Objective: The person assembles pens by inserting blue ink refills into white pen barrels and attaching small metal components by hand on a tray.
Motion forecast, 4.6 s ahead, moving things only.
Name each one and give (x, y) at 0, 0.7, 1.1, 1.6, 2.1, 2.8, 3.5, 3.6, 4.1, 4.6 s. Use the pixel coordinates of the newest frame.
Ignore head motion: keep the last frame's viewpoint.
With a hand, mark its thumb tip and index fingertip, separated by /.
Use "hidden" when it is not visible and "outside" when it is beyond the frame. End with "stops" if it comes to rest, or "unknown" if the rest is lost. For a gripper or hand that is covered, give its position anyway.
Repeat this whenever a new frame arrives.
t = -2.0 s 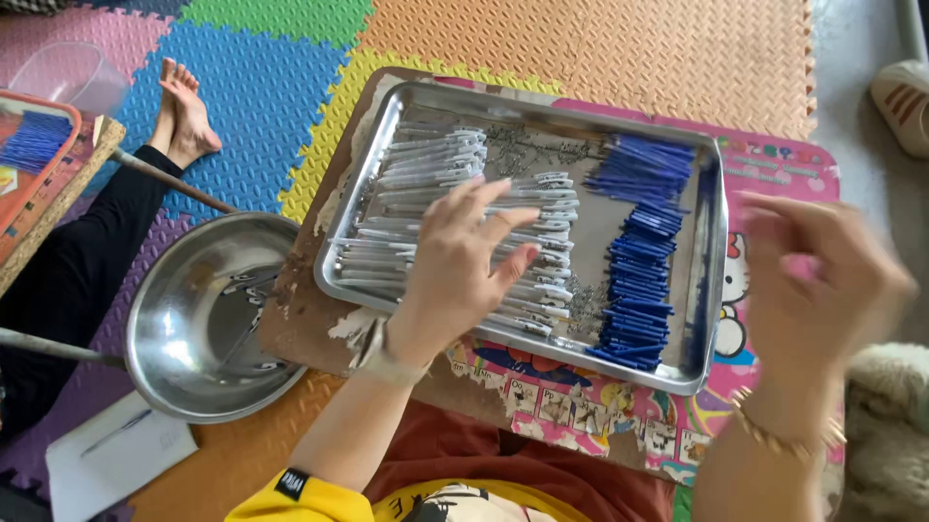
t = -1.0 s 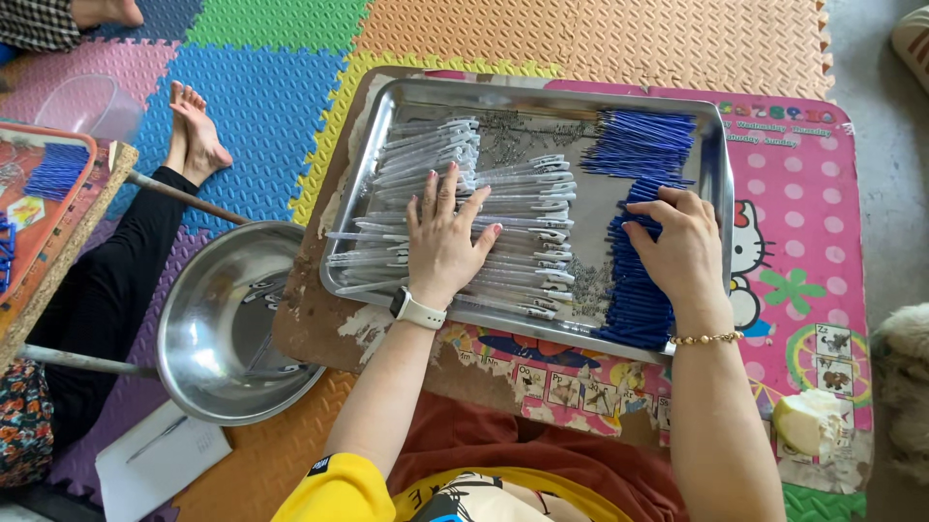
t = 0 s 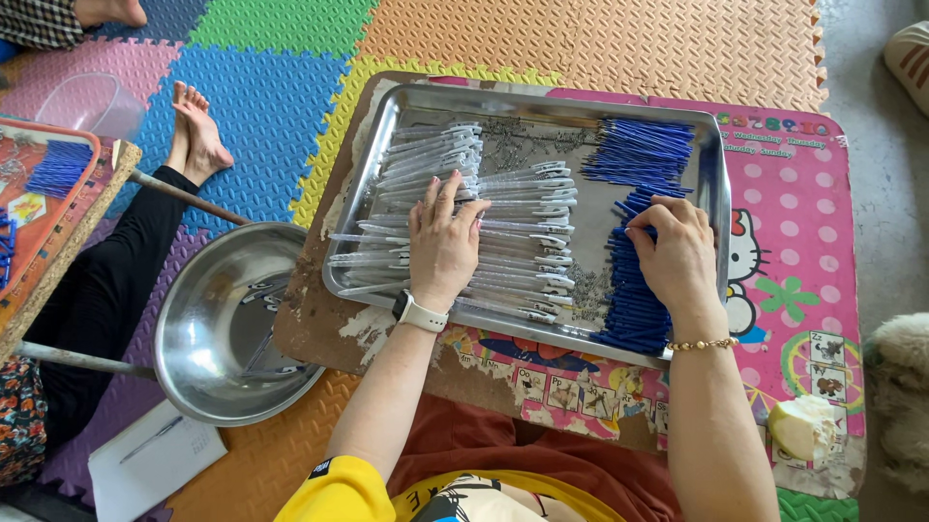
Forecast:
white pen barrel: hidden hidden (464, 214) (469, 214) (469, 202) (541, 207) (558, 229) stops
blue pen plunger: hidden hidden hidden (654, 225) (650, 218) (651, 206) (619, 221) (613, 224) stops
left hand: (476, 222)/(486, 205) (481, 213)/(486, 204) (490, 215)/(502, 200) (493, 218)/(505, 201) (478, 212)/(495, 185) (542, 216)/(564, 185) (553, 235)/(557, 225) stops
right hand: (631, 233)/(635, 229) (652, 210)/(651, 208) (649, 214)/(643, 195) (638, 221)/(638, 215) (640, 218)/(637, 210) (648, 205)/(639, 203) (611, 222)/(605, 216) (606, 224)/(601, 218) (601, 226)/(595, 217) (599, 226)/(592, 220)

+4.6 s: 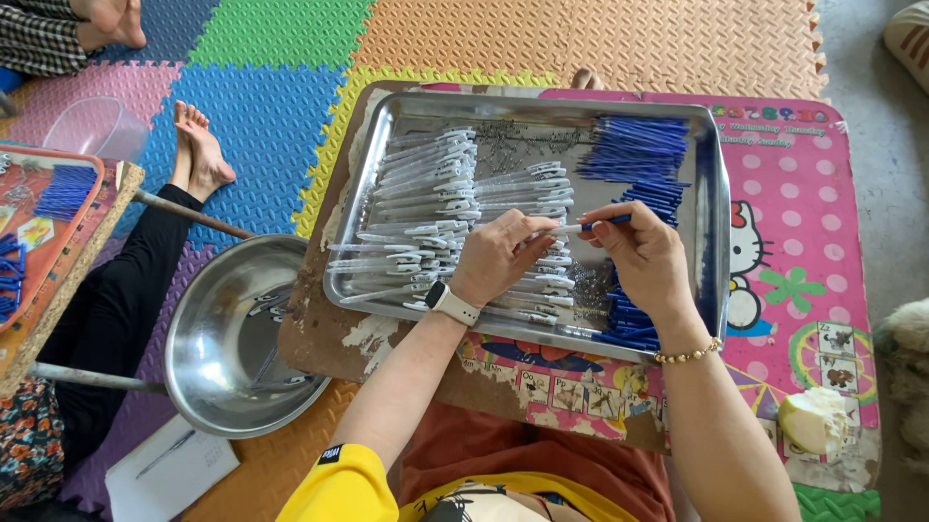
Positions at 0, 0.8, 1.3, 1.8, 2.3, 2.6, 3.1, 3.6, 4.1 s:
white pen barrel: (553, 232) (560, 229) (539, 208) (551, 209) (553, 221) (553, 226) (556, 230) (557, 233) (562, 237)
blue pen plunger: (605, 222) (600, 221) hidden hidden hidden hidden hidden hidden (626, 229)
small metal spring: hidden hidden hidden hidden hidden (594, 258) (587, 252) (588, 233) (594, 230)
left hand: (549, 238)/(556, 225) (551, 238)/(564, 221) (535, 223)/(548, 208) (543, 226)/(553, 211) (547, 231)/(556, 218) (549, 235)/(559, 222) (551, 240)/(563, 225) stops
right hand: (595, 223)/(588, 218) (610, 213)/(585, 213) (610, 255)/(597, 253) (594, 278)/(598, 270) (596, 275)/(597, 264) (602, 264)/(602, 250) (599, 258)/(590, 245) (602, 249)/(594, 237) (602, 225)/(599, 224)

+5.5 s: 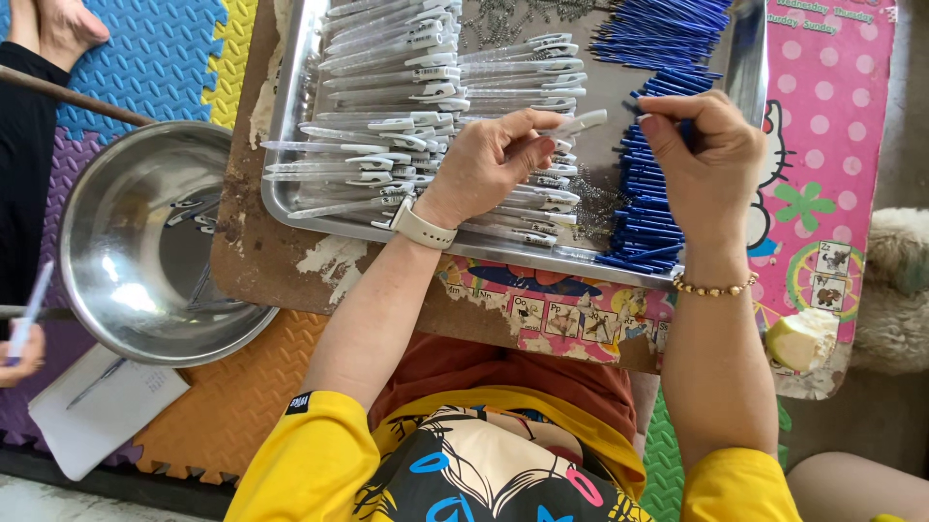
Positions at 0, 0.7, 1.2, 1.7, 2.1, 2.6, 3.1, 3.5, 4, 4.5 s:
white pen barrel: (562, 129) (559, 123) (553, 130) (551, 132) (557, 140) (559, 142) (561, 142) (563, 149) (570, 177) (569, 147)
blue pen plunger: (636, 109) hidden hidden hidden hidden (660, 164) (669, 165) hidden hidden hidden
thin blue ink refill: hidden hidden hidden (611, 139) (620, 143) (617, 140) (619, 138) (610, 146) (603, 187) (613, 149)
left hand: (554, 149)/(570, 122) (553, 144)/(564, 123) (549, 147)/(561, 123) (548, 144)/(562, 125) (553, 151)/(567, 133) (554, 151)/(570, 131) (555, 149)/(571, 131) (560, 156)/(573, 142) (561, 182)/(570, 171) (563, 158)/(571, 143)
right hand: (645, 112)/(645, 103) (657, 45)/(656, 40) (659, 27)/(667, 36) (617, 156)/(601, 124) (618, 154)/(608, 131) (624, 155)/(613, 132) (629, 154)/(617, 133) (619, 169)/(610, 150) (611, 193)/(607, 185) (657, 111)/(658, 121)

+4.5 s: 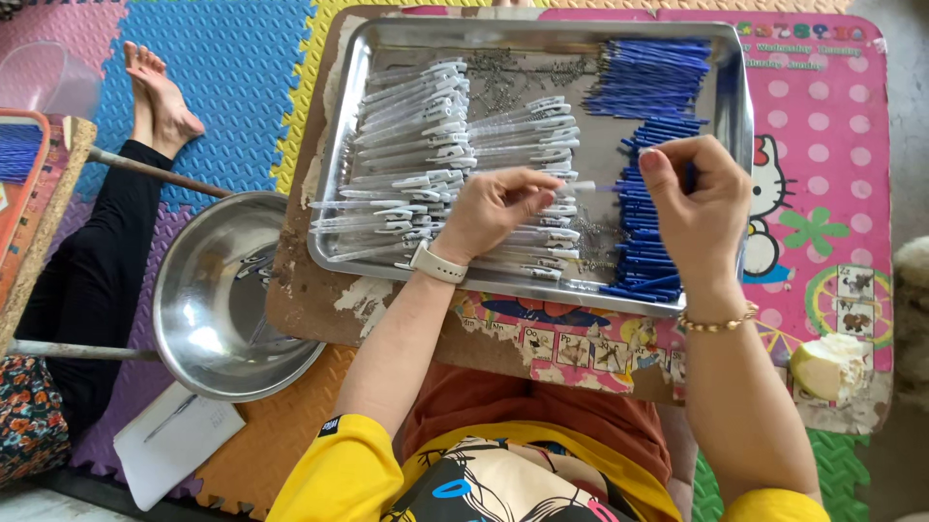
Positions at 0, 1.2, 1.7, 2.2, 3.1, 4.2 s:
thin blue ink refill: (602, 187) (567, 189) (565, 192) (560, 188) stops
right hand: (640, 152)/(645, 161) (611, 189)/(604, 164) (630, 172)/(637, 153) (626, 173)/(638, 164) (613, 178)/(620, 179) (611, 178)/(612, 178)

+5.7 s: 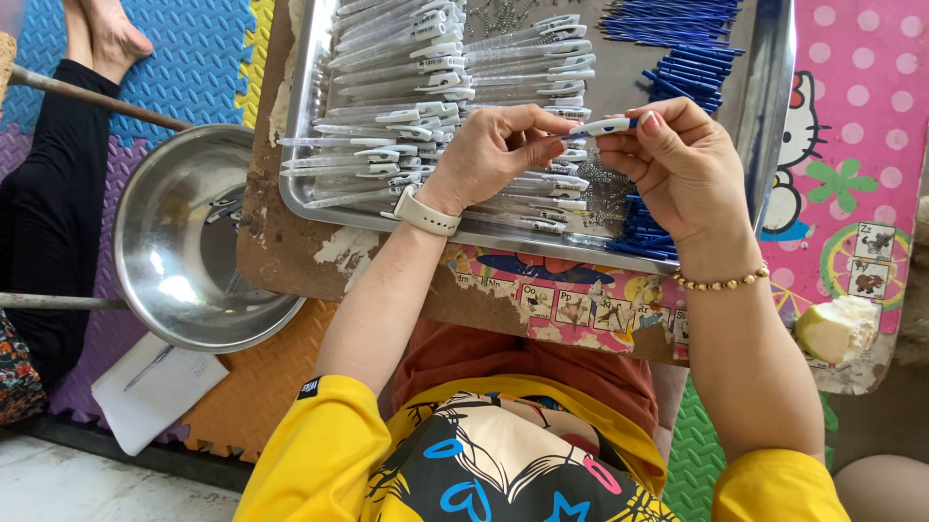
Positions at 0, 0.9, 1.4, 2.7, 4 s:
white pen barrel: (581, 130) (583, 126) (582, 128) (190, 215) hidden
blue pen plunger: (621, 123) (627, 116) (618, 121) (183, 185) hidden
thin blue ink refill: (569, 133) (572, 130) (572, 133) (191, 221) hidden
left hand: (565, 149)/(577, 131) (566, 146)/(577, 128) (566, 149)/(578, 130) (194, 238)/(187, 212) (549, 189)/(543, 173)
right hand: (646, 119)/(638, 119) (651, 110)/(645, 116) (641, 118)/(634, 115) (715, 90)/(711, 95) (626, 175)/(636, 174)

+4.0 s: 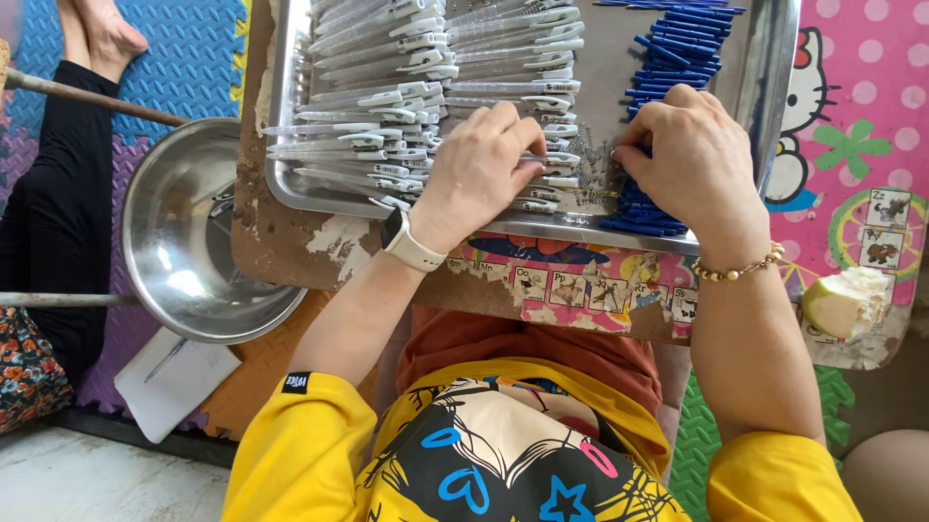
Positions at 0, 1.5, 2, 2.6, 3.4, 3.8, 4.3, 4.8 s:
white pen barrel: (543, 160) (561, 128) (560, 127) (555, 127) (545, 107) stops
left hand: (539, 169)/(532, 152) (557, 138)/(574, 111) (557, 138)/(575, 114) (558, 142)/(571, 113) (548, 124)/(558, 95) (545, 121)/(555, 93) stops
right hand: (620, 150)/(631, 148) (610, 130)/(614, 112) (613, 126)/(614, 119) (617, 118)/(625, 114) (579, 149)/(587, 139) (551, 147)/(560, 136) (544, 137)/(561, 131) (552, 146)/(558, 137)

